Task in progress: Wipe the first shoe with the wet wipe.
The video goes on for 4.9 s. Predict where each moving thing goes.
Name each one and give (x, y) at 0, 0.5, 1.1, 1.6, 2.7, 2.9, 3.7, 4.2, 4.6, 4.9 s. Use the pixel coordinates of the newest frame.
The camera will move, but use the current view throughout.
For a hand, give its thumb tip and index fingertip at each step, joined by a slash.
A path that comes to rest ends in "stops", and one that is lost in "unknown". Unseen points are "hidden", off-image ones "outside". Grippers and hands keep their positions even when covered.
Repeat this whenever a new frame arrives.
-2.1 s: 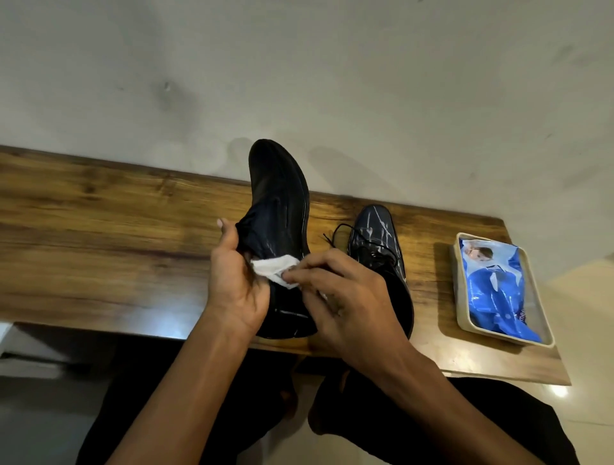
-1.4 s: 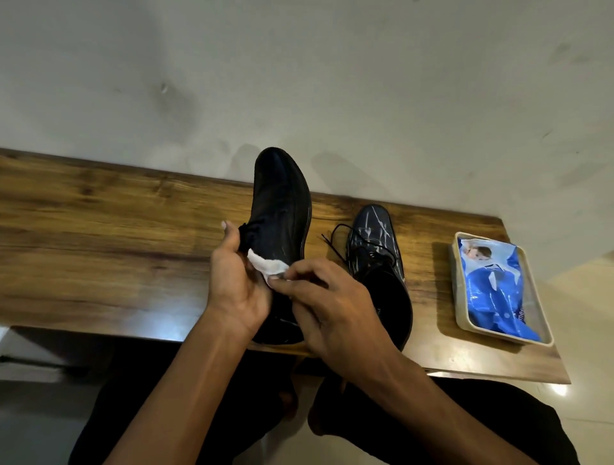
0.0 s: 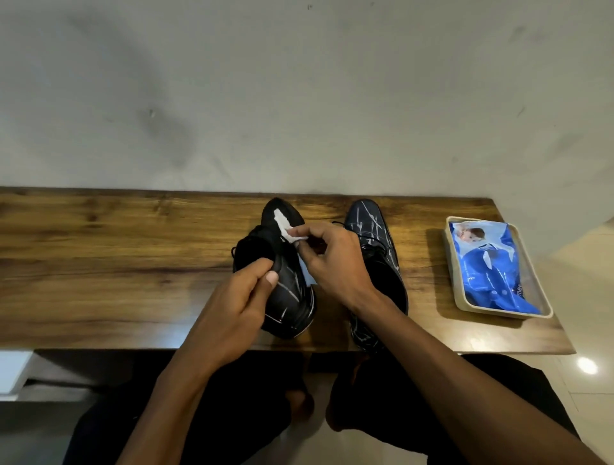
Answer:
black leather lace-up shoe: (275, 267) (279, 281) (274, 274) (265, 268) (284, 269) (275, 267) (271, 259) (266, 250) (280, 242) (306, 258)
white wet wipe: (291, 233) (283, 247) (280, 268) (286, 256) (268, 234) (262, 237) (281, 239) (279, 232) (324, 210) (314, 216)
left hand: (278, 273)/(280, 288) (256, 248)/(280, 261) (245, 240)/(266, 260) (236, 236)/(261, 245) (268, 242)/(301, 243) (254, 236)/(302, 229) (265, 236)/(295, 228) (270, 235)/(297, 226) (267, 230)/(267, 213) (274, 236)/(270, 219)
right hand: (301, 240)/(290, 229) (306, 252)/(288, 241) (314, 265)/(290, 259) (320, 257)/(295, 250) (299, 232)/(274, 229) (294, 248)/(273, 244) (309, 267)/(289, 247) (298, 272)/(279, 247) (348, 228)/(326, 215) (343, 229)/(316, 223)

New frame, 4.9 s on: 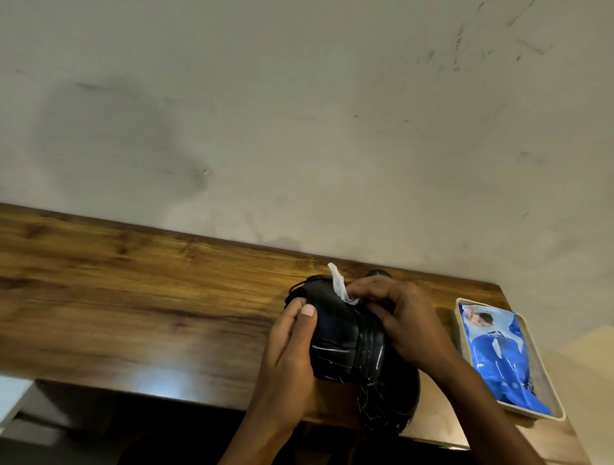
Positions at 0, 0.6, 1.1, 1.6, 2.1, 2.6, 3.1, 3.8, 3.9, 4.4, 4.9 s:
black leather lace-up shoe: (336, 328) (314, 318) (311, 299) (313, 303) (306, 292) (311, 288) (305, 283) (304, 292) (302, 291) (288, 287) (283, 286)
white wet wipe: (341, 286) (316, 289) (339, 260) (321, 269) (324, 254) (330, 244) (303, 259) (307, 261) (317, 266) (312, 238) (297, 231)
left hand: (311, 304)/(305, 285) (303, 294)/(321, 282) (302, 285)/(327, 271) (308, 279)/(341, 275) (293, 275)/(325, 264) (298, 275)/(324, 262) (276, 268)/(302, 264) (295, 272)/(313, 265) (292, 270)/(309, 262) (284, 269)/(288, 257) (273, 267)/(280, 251)
right hand: (366, 302)/(342, 293) (344, 321)/(326, 302) (367, 287)/(350, 268) (348, 298)/(332, 277) (347, 286)/(332, 266) (361, 272)/(345, 245) (324, 287)/(309, 270) (327, 298)/(316, 271) (335, 298)/(327, 273) (327, 277)/(318, 246) (325, 254)/(318, 220)

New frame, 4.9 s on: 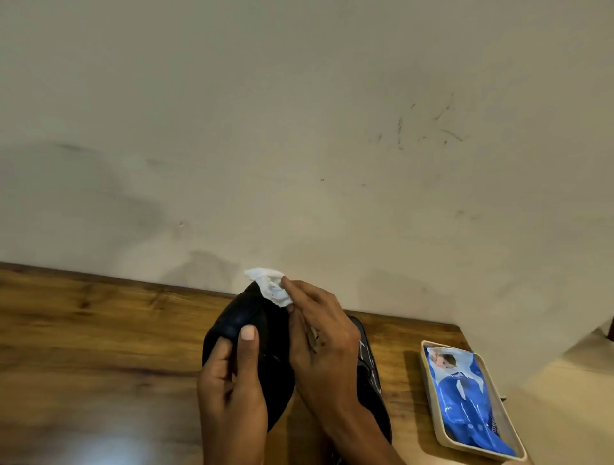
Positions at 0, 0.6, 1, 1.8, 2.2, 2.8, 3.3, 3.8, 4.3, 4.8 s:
black leather lace-up shoe: (257, 340) (239, 336) (236, 337) (231, 341) (235, 334) (249, 353) (256, 361) (248, 362) (247, 372) (241, 358)
white wet wipe: (271, 286) (277, 287) (279, 319) (255, 320) (271, 332) (276, 314) (266, 295) (266, 311) (257, 312) (265, 341)
left hand: (248, 322)/(255, 306) (253, 327)/(260, 318) (252, 326)/(258, 313) (245, 329)/(260, 333) (259, 337)/(265, 344) (245, 337)/(255, 338) (245, 336)/(261, 326) (238, 325)/(251, 323) (234, 335)/(249, 322) (215, 328)/(230, 318)
right hand: (296, 306)/(289, 276) (291, 314)/(285, 290) (286, 341)/(275, 321) (264, 338)/(256, 319) (273, 365)/(267, 336) (280, 330)/(270, 309) (282, 313)/(268, 289) (281, 327)/(268, 304) (276, 340)/(258, 312) (281, 370)/(265, 340)

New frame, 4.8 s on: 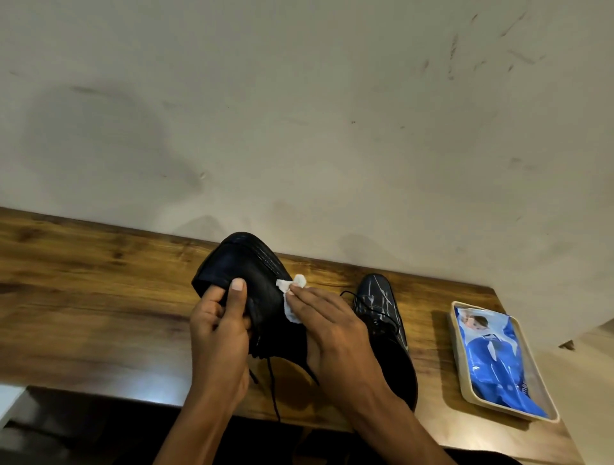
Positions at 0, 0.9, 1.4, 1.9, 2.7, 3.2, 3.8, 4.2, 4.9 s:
black leather lace-up shoe: (267, 309) (252, 326) (271, 335) (273, 336) (272, 342) (261, 355) (270, 339) (272, 323) (276, 317)
white wet wipe: (291, 293) (262, 301) (302, 317) (284, 303) (306, 332) (272, 314) (304, 295) (330, 278) (325, 273)
left hand: (240, 278)/(254, 269) (236, 287)/(250, 301) (242, 289)/(254, 306) (243, 292)/(255, 295) (257, 310)/(226, 299) (260, 324)/(264, 328) (263, 325)/(268, 322) (263, 311)/(268, 309) (266, 309)/(272, 306)
right hand: (307, 323)/(291, 293) (272, 321)/(260, 302) (315, 321)/(301, 313) (299, 312)/(276, 301) (312, 351)/(298, 334) (277, 336)/(256, 308) (308, 338)/(295, 310) (340, 311)/(332, 286) (333, 293)/(325, 278)

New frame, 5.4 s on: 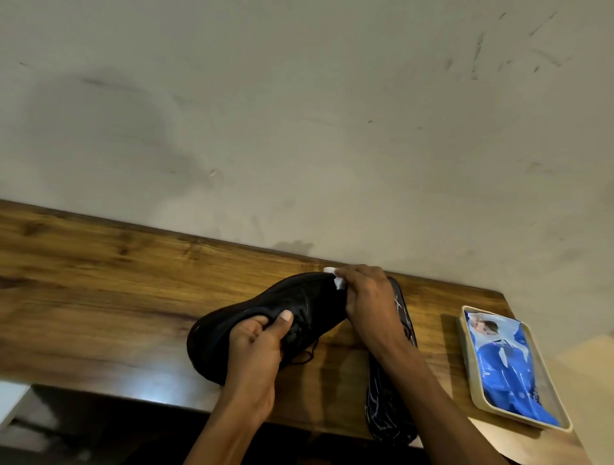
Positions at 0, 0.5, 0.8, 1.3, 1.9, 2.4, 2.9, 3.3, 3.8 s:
black leather lace-up shoe: (278, 316) (275, 307) (279, 307) (287, 300) (287, 285) (275, 286) (259, 287) (249, 279) (294, 279)
white wet wipe: (336, 277) (340, 268) (300, 274) (305, 282) (305, 296) (281, 313) (280, 342) (286, 349) (339, 226)
left hand: (289, 314)/(295, 316) (298, 311)/(308, 322) (286, 298)/(301, 295) (267, 290)/(291, 286) (236, 286)/(272, 281) (258, 294)/(286, 288) (233, 283)/(253, 272) (221, 280)/(242, 271) (269, 286)/(290, 277)
right hand: (354, 291)/(339, 273) (361, 279)/(343, 266) (314, 294)/(300, 279) (318, 295)/(308, 277) (313, 306)/(306, 294) (280, 330)/(280, 315) (280, 350)/(281, 343) (289, 358)/(285, 350) (344, 229)/(343, 217)

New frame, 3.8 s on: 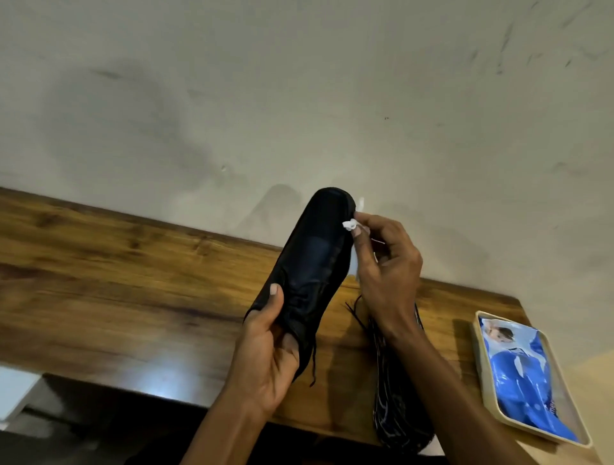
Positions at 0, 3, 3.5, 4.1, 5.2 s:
black leather lace-up shoe: (305, 278) (280, 295) (281, 287) (299, 276) (267, 273)
white wet wipe: (353, 225) (345, 231) (400, 232) (352, 246) (339, 335)
left hand: (280, 285)/(301, 276) (304, 325)/(299, 361) (296, 306)/(291, 340) (272, 282)/(284, 263) (250, 281)/(265, 268)
right hand: (358, 229)/(358, 217) (362, 240)/(344, 228) (414, 223)/(393, 213) (363, 250)/(361, 227) (346, 336)/(347, 321)

